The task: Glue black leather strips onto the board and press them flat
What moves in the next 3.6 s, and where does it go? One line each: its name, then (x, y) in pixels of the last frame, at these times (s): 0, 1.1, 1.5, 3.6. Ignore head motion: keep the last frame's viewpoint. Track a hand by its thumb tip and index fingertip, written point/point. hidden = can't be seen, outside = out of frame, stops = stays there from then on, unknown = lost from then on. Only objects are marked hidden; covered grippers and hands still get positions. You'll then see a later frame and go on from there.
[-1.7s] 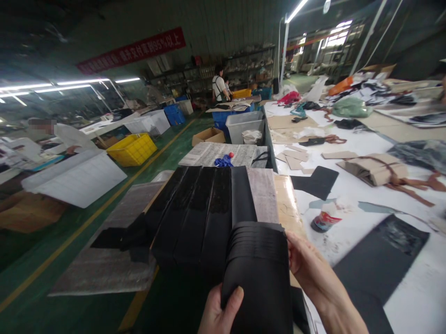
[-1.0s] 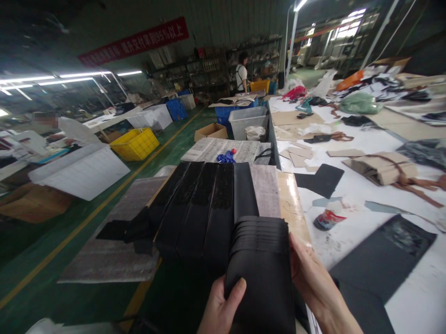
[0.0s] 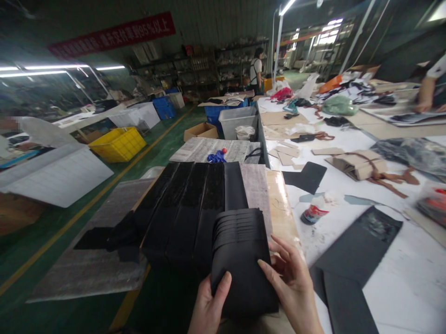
stack of black leather strips: (242, 262) (237, 258) (234, 256) (259, 283)
left hand: (228, 268)/(229, 271) (223, 269)/(225, 270) (221, 270)/(221, 270) (254, 278)/(237, 249)
right hand: (262, 261)/(272, 237) (252, 262)/(259, 254) (250, 263)/(258, 254) outside

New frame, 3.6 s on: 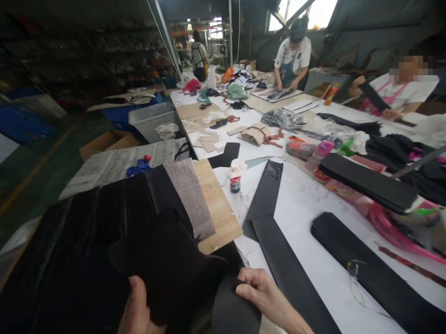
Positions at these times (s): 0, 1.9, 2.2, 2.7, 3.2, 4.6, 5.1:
stack of black leather strips: (174, 274) (251, 240) (248, 249) (225, 251) (203, 256) (223, 244) (222, 246)
black leather strip: (293, 274) (293, 274) (293, 274) (290, 275) (340, 269) (243, 238) (245, 254)
left hand: (161, 275)/(155, 255) (209, 283)/(208, 279) (226, 265)/(219, 242) (223, 261)/(221, 252) (203, 270)/(194, 268) (228, 263)/(229, 258) (223, 256)/(227, 249)
right hand: (234, 282)/(243, 296) (248, 251)/(242, 242) (244, 262)/(235, 252) (276, 231)/(270, 228) (340, 241)/(330, 224) (238, 254)/(232, 262) unknown

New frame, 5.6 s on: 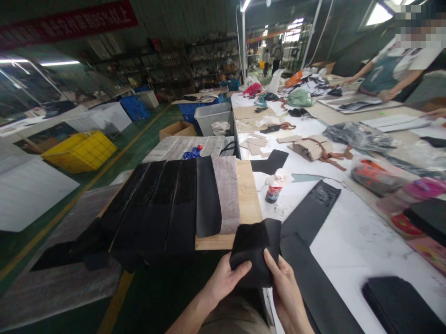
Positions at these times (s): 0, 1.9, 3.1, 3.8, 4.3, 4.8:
stack of black leather strips: (255, 252) (250, 302) outside outside outside outside
left hand: (251, 264)/(253, 255) (247, 276)/(249, 272) (261, 329)/(256, 326) (283, 308)/(284, 316) (275, 306)/(278, 311) (277, 310)/(275, 312)
right hand: (265, 253)/(256, 248) (255, 276)/(253, 272) unknown

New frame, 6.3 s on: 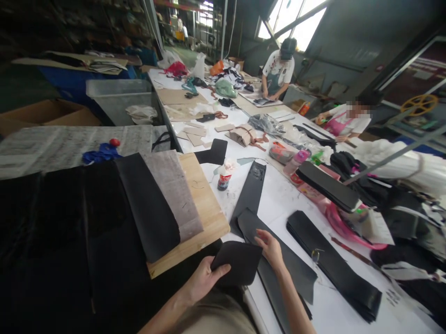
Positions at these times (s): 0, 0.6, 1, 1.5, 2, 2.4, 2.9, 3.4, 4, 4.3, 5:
stack of black leather strips: (237, 263) (226, 249) (226, 248) (216, 244) (217, 221) (214, 224) (218, 231) (219, 243) (218, 246) (217, 248) (222, 249)
black leather strip: (289, 263) (270, 252) (267, 250) (254, 249) (227, 245) (225, 241) (225, 241) hidden hidden hidden hidden
left hand: (233, 264)/(238, 263) (224, 253)/(222, 248) (226, 249)/(224, 241) (212, 247)/(217, 239) (226, 245)/(226, 244) (213, 244)/(224, 240) (212, 268)/(220, 235) (201, 247)/(213, 233) (198, 249)/(207, 245) (197, 249)/(208, 246) (205, 250)/(218, 250)
right hand: (256, 236)/(255, 231) (250, 221)/(254, 215) (252, 220)/(254, 217) unknown

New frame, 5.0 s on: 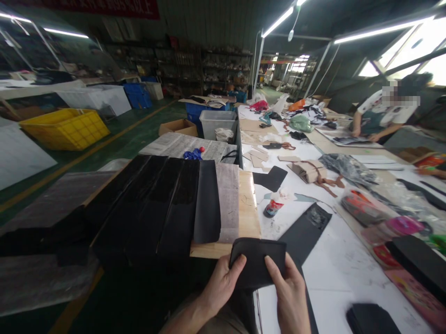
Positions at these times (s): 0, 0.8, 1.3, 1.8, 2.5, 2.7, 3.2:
stack of black leather strips: (258, 263) (234, 293) (234, 291) (238, 298) (259, 296) (244, 310) (258, 280)
left hand: (246, 252)/(253, 264) (248, 271)/(249, 276) unknown
right hand: (268, 256)/(270, 249) (250, 294)/(243, 283) (253, 288)/(248, 280) (253, 296)/(249, 293) (263, 283)/(257, 275) (254, 303)/(249, 302) (262, 276)/(257, 268)

